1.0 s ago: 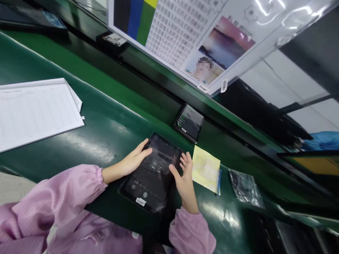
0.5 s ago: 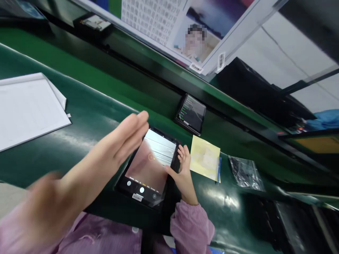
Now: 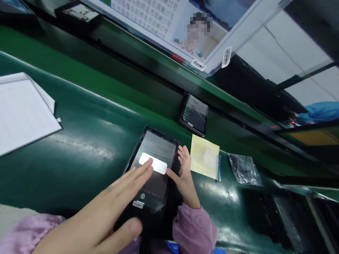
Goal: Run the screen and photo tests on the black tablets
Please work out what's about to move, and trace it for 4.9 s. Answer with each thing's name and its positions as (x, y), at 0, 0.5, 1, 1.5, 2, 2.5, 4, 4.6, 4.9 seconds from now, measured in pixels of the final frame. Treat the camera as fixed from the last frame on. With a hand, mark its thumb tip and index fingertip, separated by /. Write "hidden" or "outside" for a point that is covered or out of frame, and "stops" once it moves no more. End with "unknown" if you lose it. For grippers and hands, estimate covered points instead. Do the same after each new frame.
black tablet with barcode sticker: (151, 169) (151, 169) (171, 160) (189, 98) (219, 108) stops
black tablet with barcode sticker: (194, 114) (194, 114) (194, 114) (194, 114) (194, 114) (326, 133) (149, 155) (165, 157) (168, 156)
left hand: (143, 215)/(155, 175) (160, 230)/(171, 220) (162, 204)/(169, 202) (154, 117)/(165, 121) (201, 139)/(198, 122) (220, 135)/(216, 124) (133, 131)/(135, 114) (144, 127)/(147, 108) (150, 126)/(147, 107)
right hand: (167, 165)/(184, 146) (181, 157)/(193, 141) (197, 160)/(199, 151) (189, 166)/(186, 157) (190, 165)/(190, 154) (191, 165)/(186, 157) (170, 159)/(184, 140) (188, 135)/(177, 128) (189, 135)/(176, 129)

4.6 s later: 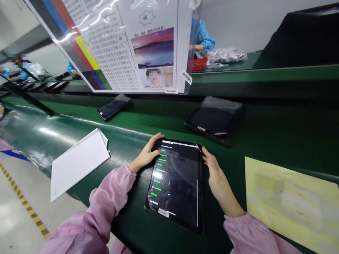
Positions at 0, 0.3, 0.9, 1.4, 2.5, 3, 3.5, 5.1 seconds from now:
black tablet with barcode sticker: (176, 182) (175, 181) (173, 180) (171, 178) (172, 178) (180, 186) (178, 191) (175, 193)
left hand: (161, 152)/(162, 134) (166, 150)/(162, 132) (162, 153)/(161, 135) (162, 154)/(161, 136) (158, 155)/(161, 139) (186, 228)/(197, 210) outside unknown
right hand: (211, 155)/(203, 148) (214, 154)/(202, 148) (213, 159)/(202, 155) (212, 159)/(201, 156) (198, 169)/(198, 158) (197, 170)/(198, 159) (196, 169)/(197, 158) (198, 171)/(199, 160)

